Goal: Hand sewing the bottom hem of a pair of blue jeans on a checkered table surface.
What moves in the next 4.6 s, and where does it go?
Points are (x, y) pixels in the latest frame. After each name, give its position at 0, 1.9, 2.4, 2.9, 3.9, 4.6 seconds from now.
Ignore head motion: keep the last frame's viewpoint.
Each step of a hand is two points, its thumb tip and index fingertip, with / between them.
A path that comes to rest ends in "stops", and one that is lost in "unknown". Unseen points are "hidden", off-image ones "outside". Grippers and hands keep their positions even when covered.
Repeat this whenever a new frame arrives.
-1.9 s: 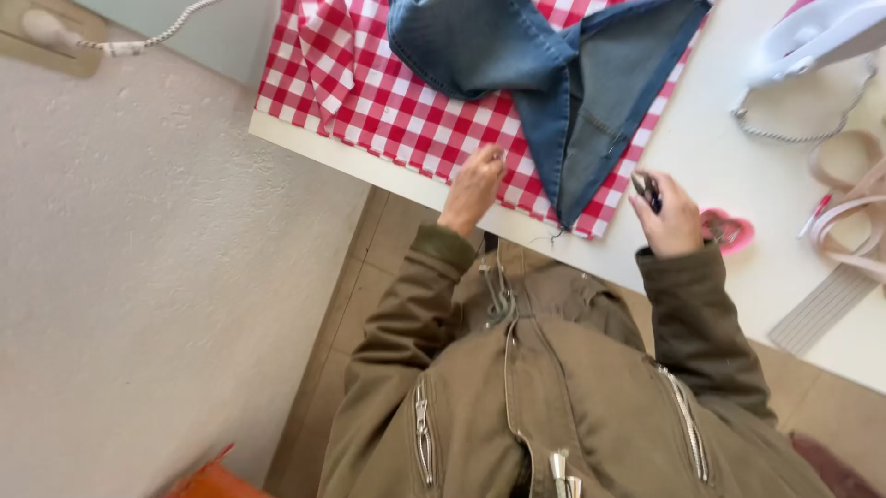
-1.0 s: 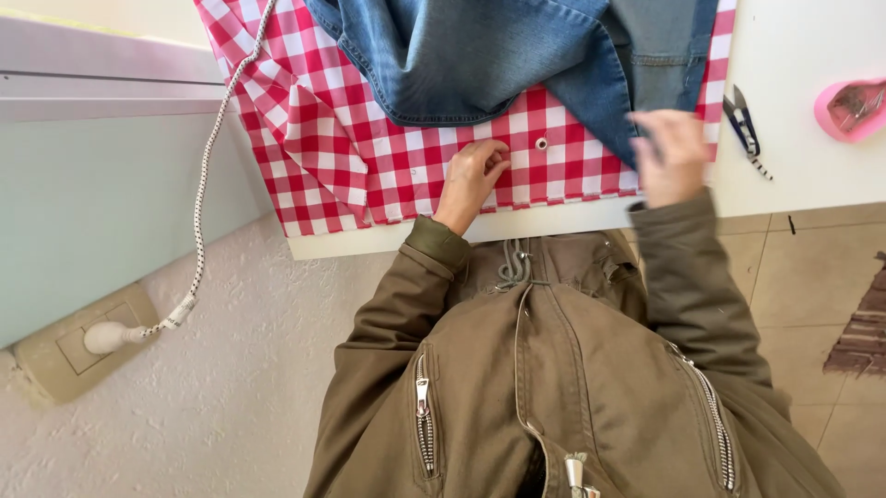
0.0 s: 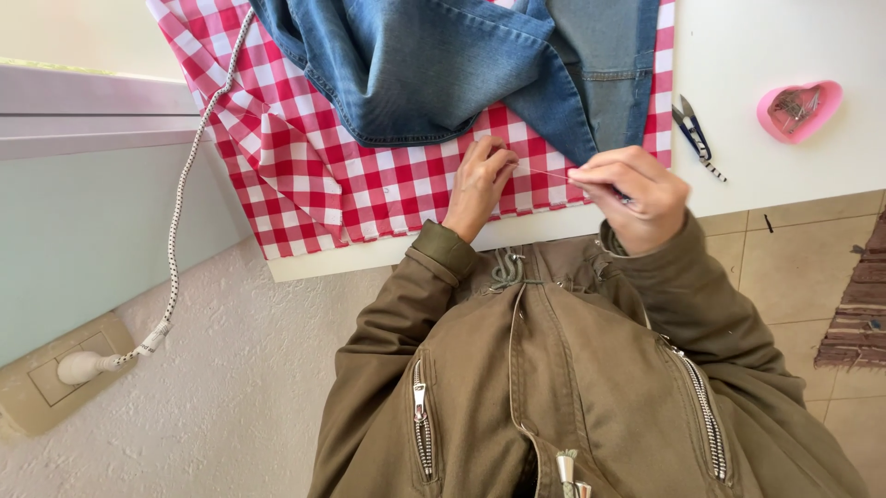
black thread snips: (694, 134) (694, 134) (694, 134) (694, 134) (694, 134) (718, 110)
small white thread spool: hidden (512, 137) (480, 124) (429, 138) stops
length of white thread: (545, 173) (716, 173) (695, 180) (584, 179) (395, 178) (379, 182)
left hand: (513, 166)/(511, 160) (519, 135)/(518, 147) (486, 114)/(491, 130) (449, 150)/(451, 157) (330, 179)/(330, 163) (416, 145)/(414, 143)

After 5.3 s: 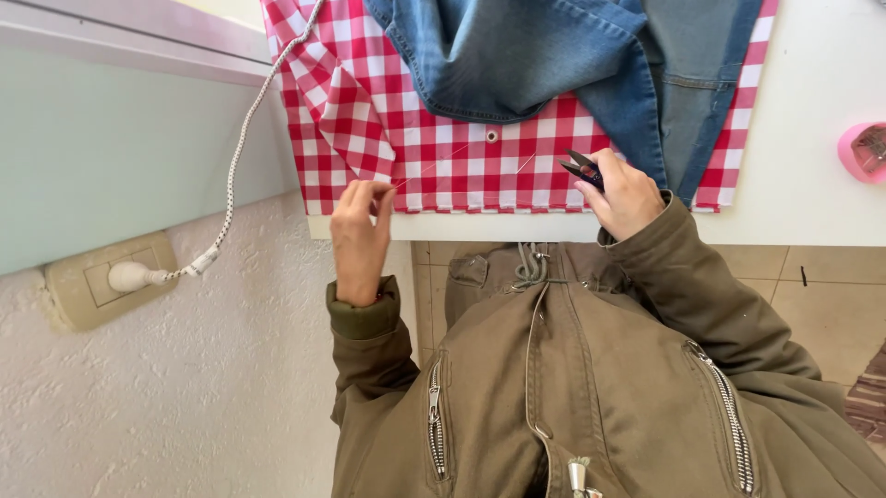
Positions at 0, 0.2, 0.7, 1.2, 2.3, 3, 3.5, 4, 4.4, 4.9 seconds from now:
black thread snips: (584, 170) (566, 168) (512, 156) (500, 137) outside hidden hidden hidden hidden hidden
sewing needle: (525, 163) (525, 163) (525, 163) (525, 163) (525, 163) (525, 163) (532, 170) (544, 180) (612, 214) (628, 256)
length of white thread: (436, 163) (444, 156) (462, 140) (480, 124) hidden (515, 147) hidden hidden hidden (620, 255)
left hand: (395, 195)/(390, 190) (374, 182)/(360, 159) (481, 124)/(480, 119) (476, 129)/(474, 124) (542, 127)/(538, 130) (515, 127)/(512, 128) (517, 155)/(513, 151) (538, 180)/(531, 171) (599, 209)/(598, 204) (613, 251)/(616, 243)
right hand: (578, 182)/(594, 166) (564, 182)/(580, 164) (510, 141)/(504, 163) (503, 127)/(502, 152) outside unknown

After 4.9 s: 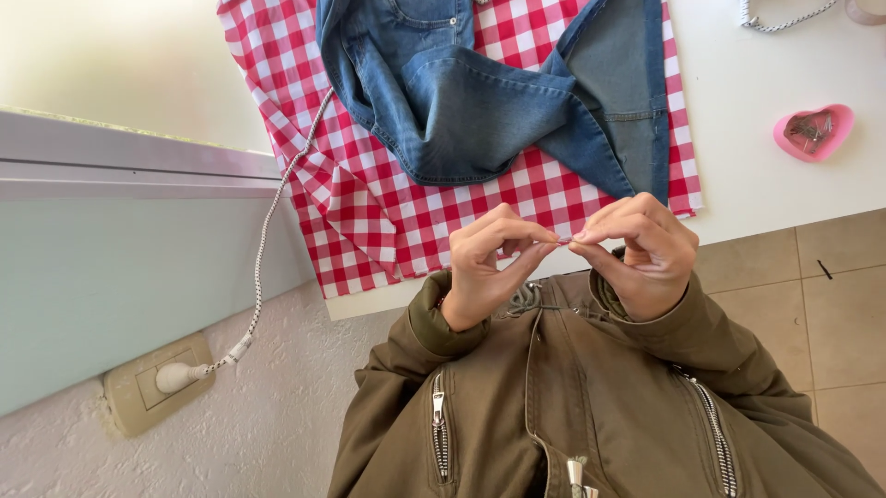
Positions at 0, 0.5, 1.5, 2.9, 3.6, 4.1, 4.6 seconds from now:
sewing needle: (566, 243) (564, 256) (566, 261) (572, 241) hidden hidden hidden
length of white thread: (558, 243) (557, 256) (560, 261) (569, 238) (564, 208) (544, 195) (579, 187)
left hand: (553, 243)/(550, 234) (553, 255)/(552, 243) (558, 259)/(554, 249) (561, 244)/(561, 237) (411, 180)/(409, 187) (358, 173)/(361, 180) (422, 183)/(420, 192)
right hand: (570, 243)/(587, 233) (574, 258)/(584, 253) (575, 264)/(581, 259) (573, 242)/(586, 232) (815, 219)/(807, 219) unknown

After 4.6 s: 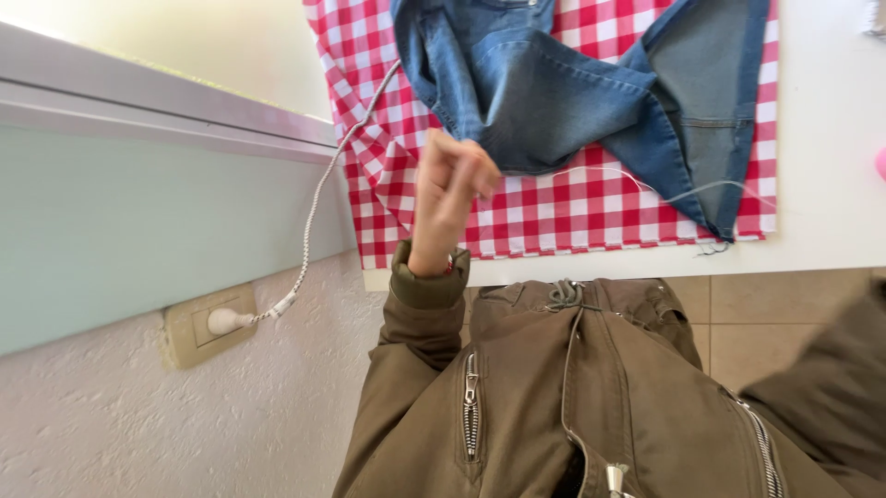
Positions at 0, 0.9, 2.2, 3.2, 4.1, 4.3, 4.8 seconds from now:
blue jeans: (568, 90) (568, 90) (568, 90) (568, 90) (568, 90) (568, 90) outside
length of white thread: (630, 177) (594, 210) (587, 209) (625, 211) (690, 223) (738, 237) outside
left hand: (467, 154)/(464, 162) (567, 206)/(573, 182) (583, 220)/(590, 204) (606, 227)/(583, 231) (471, 158)/(463, 162) (507, 147)/(507, 145) outside
right hand: (819, 202)/(820, 203) (619, 219)/(618, 237) (591, 230)/(596, 237) (644, 195)/(657, 216) outside outside outside

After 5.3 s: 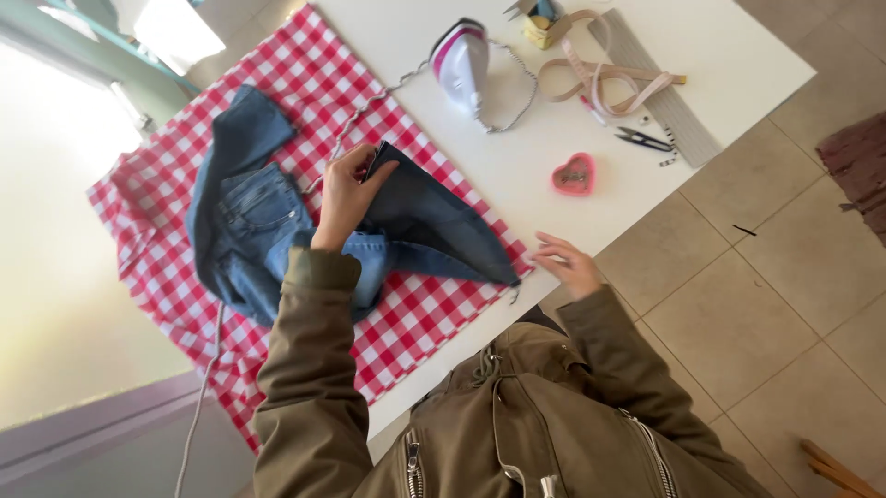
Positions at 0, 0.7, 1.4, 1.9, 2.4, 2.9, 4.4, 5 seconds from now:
blue jeans: (298, 228) (235, 376) (279, 345) (305, 327) (313, 313) (317, 308) (311, 300) (312, 300)
sewing needle: hidden hidden (471, 308) (507, 314) (501, 317) (495, 321) (503, 322) (505, 322)
length of white thread: (650, 265) (579, 187) (477, 292) (497, 322) (663, 306) hidden hidden hidden
left hand: (393, 162)/(377, 159) (293, 395)/(275, 386) (405, 337)/(371, 297) (471, 334)/(473, 322) (488, 332)/(485, 322) (484, 318)/(482, 314) (492, 327)/(493, 326) (492, 328)/(499, 322)
right hand: (543, 256)/(537, 253) (600, 205)/(613, 218) (474, 308)/(474, 301) (534, 310)/(531, 309) (751, 348)/(740, 352) (507, 326)/(504, 316) stops

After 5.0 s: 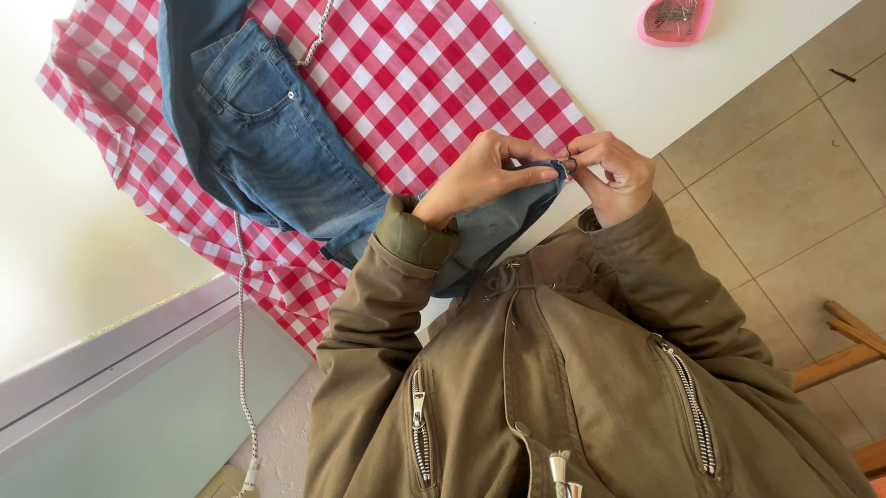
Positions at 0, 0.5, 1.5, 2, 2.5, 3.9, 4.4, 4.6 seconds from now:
sewing needle: (568, 163) (566, 164) (567, 163) (567, 163) (614, 136) hidden (551, 153) (551, 153)
length of white thread: hidden hidden hidden hidden hidden (715, 170) (560, 168) (558, 169)
left hand: (554, 175)/(562, 165) (551, 168)/(552, 160) (550, 169)/(551, 168) (550, 169)/(551, 165) (544, 159)/(542, 155) (539, 157)/(537, 147) (537, 164)/(534, 158) (536, 163)/(534, 158)
right hand: (565, 162)/(574, 161) (567, 160)/(572, 151) (566, 160)/(572, 152) (565, 162)/(573, 155) (609, 137)/(618, 128) (878, 173)/(860, 163) (578, 151)/(562, 144) (580, 149)/(562, 143)

